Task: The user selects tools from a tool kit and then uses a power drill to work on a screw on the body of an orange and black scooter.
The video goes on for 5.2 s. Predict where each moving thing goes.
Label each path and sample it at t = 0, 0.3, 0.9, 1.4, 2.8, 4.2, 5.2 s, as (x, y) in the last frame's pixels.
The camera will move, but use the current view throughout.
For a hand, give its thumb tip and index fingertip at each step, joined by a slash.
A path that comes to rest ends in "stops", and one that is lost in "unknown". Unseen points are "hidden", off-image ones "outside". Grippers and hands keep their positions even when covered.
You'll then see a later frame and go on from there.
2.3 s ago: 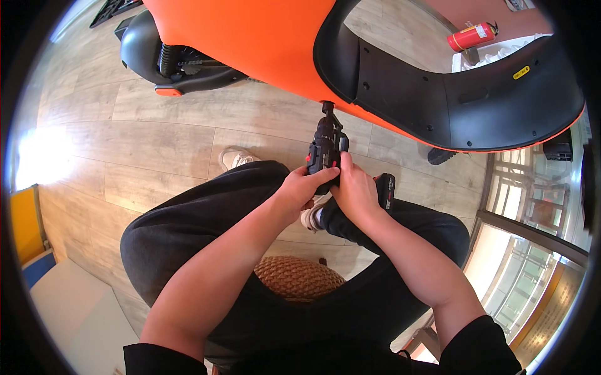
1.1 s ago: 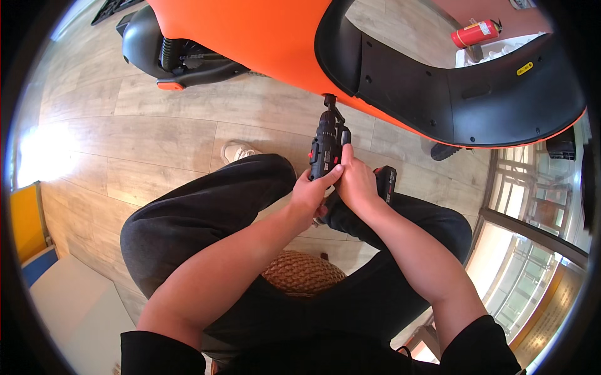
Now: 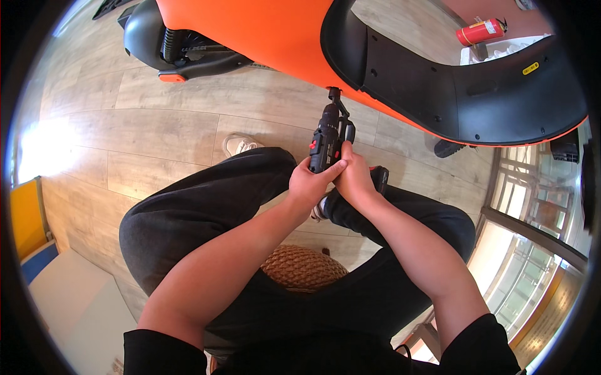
black cordless power drill: (326, 142) (325, 143) (325, 143) (325, 144) (324, 143) (388, 157) (420, 154)
black scooter pedal with crank arm: (349, 131) (349, 131) (349, 131) (349, 131) (349, 131) (344, 131) (376, 116)
left hand: (346, 161)/(328, 167) (346, 162)/(328, 167) (345, 162)/(328, 168) (344, 162)/(329, 168) (343, 164)/(327, 167) (350, 127)/(344, 130) (376, 105)/(379, 111)
right hand: (332, 163)/(340, 155) (333, 164)/(340, 155) (331, 164)/(341, 155) (332, 165)/(342, 156) (333, 165)/(341, 156) (371, 183)/(383, 165) (390, 179)/(403, 165)

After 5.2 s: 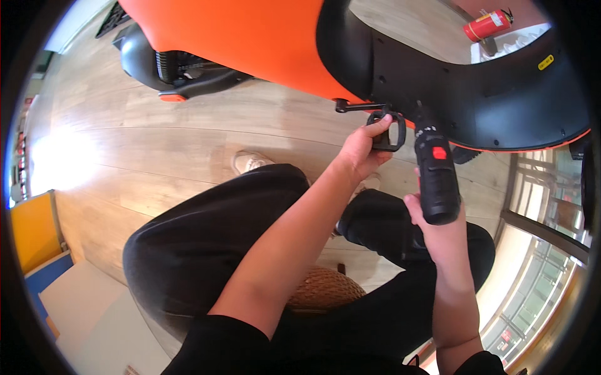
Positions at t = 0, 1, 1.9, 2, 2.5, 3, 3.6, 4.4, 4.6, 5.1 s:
black cordless power drill: (437, 171) (407, 169) (436, 156) (423, 154) (398, 164) (429, 148) (343, 166) (335, 165) (333, 165) (329, 161)
black scooter pedal with crank arm: (387, 130) (360, 142) (387, 132) (383, 132) (378, 133) (323, 107) (299, 119) (300, 118) (296, 118) (290, 117)
left hand: (387, 116)/(391, 122) (367, 141)/(355, 145) (391, 137)/(388, 136) (387, 137)/(383, 137) (380, 135)/(380, 139) (323, 103)/(306, 115) (300, 120)/(280, 124) (302, 116)/(282, 126) (299, 116)/(280, 125) (293, 116)/(275, 124)
right hand: (404, 200)/(418, 183) (393, 199)/(407, 176) (428, 184)/(438, 152) (425, 181)/(433, 150) (403, 188)/(410, 160) (418, 174)/(431, 154) (361, 196)/(365, 162) (347, 190)/(356, 163) (346, 187)/(355, 167) (345, 185)/(354, 166)

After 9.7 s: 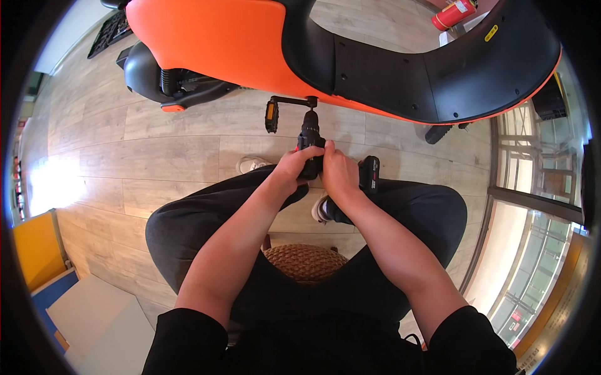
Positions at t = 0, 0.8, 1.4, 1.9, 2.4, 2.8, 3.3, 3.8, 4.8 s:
left hand: (321, 149)/(318, 151) (323, 152)/(320, 155) (320, 154)/(310, 158) (320, 153)/(312, 157) (322, 151)/(313, 158) (319, 154)/(308, 158) stops
right hand: (326, 161)/(330, 147) (330, 163)/(332, 147) (316, 168)/(324, 153) stops

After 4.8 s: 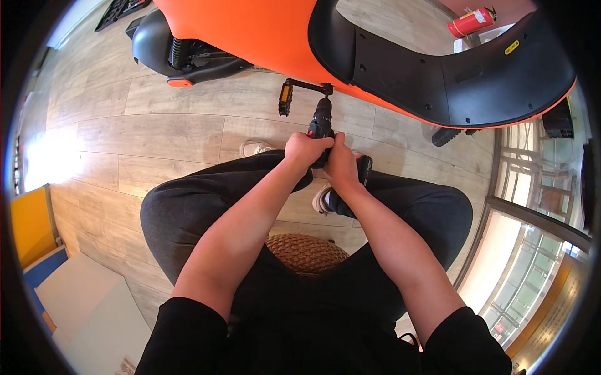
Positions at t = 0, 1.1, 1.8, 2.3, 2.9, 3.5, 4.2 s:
black cordless power drill: (320, 130) (319, 130) (321, 156) (318, 142) (312, 142) (303, 142) (316, 137)
left hand: (329, 143)/(315, 148) (331, 141)/(320, 147) (342, 198)/(324, 184) (340, 176)/(317, 168) (333, 170)/(314, 169) (318, 162)/(309, 166) (323, 154)/(309, 173)
right hand: (328, 157)/(336, 143) (331, 154)/(337, 141) (331, 180)/(341, 154) (328, 164)/(340, 142) (326, 163)/(336, 141) (322, 169)/(327, 145) (337, 148)/(339, 137)

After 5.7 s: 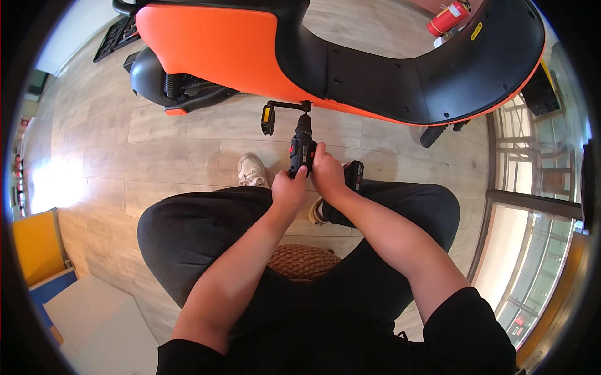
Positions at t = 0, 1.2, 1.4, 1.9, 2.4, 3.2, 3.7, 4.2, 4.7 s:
black cordless power drill: (301, 150) (302, 149) (295, 149) (292, 149) (300, 162) (295, 155) (264, 149) (298, 166) (310, 164)
left hand: (304, 166)/(294, 180) (303, 166)/(293, 177) (296, 167)/(289, 176) (290, 168)/(287, 177) (295, 185)/(289, 179) (316, 214)/(292, 153) (270, 178)/(265, 152) (305, 196)/(300, 163) (313, 192)/(308, 165)
right hand: (315, 164)/(318, 153) (316, 163)/(320, 153) (313, 162)/(316, 152) (307, 161)/(311, 153) (294, 182)/(310, 172) (291, 191)/(315, 147) (286, 200)/(309, 142) (298, 209)/(319, 150) (291, 206)/(305, 160)

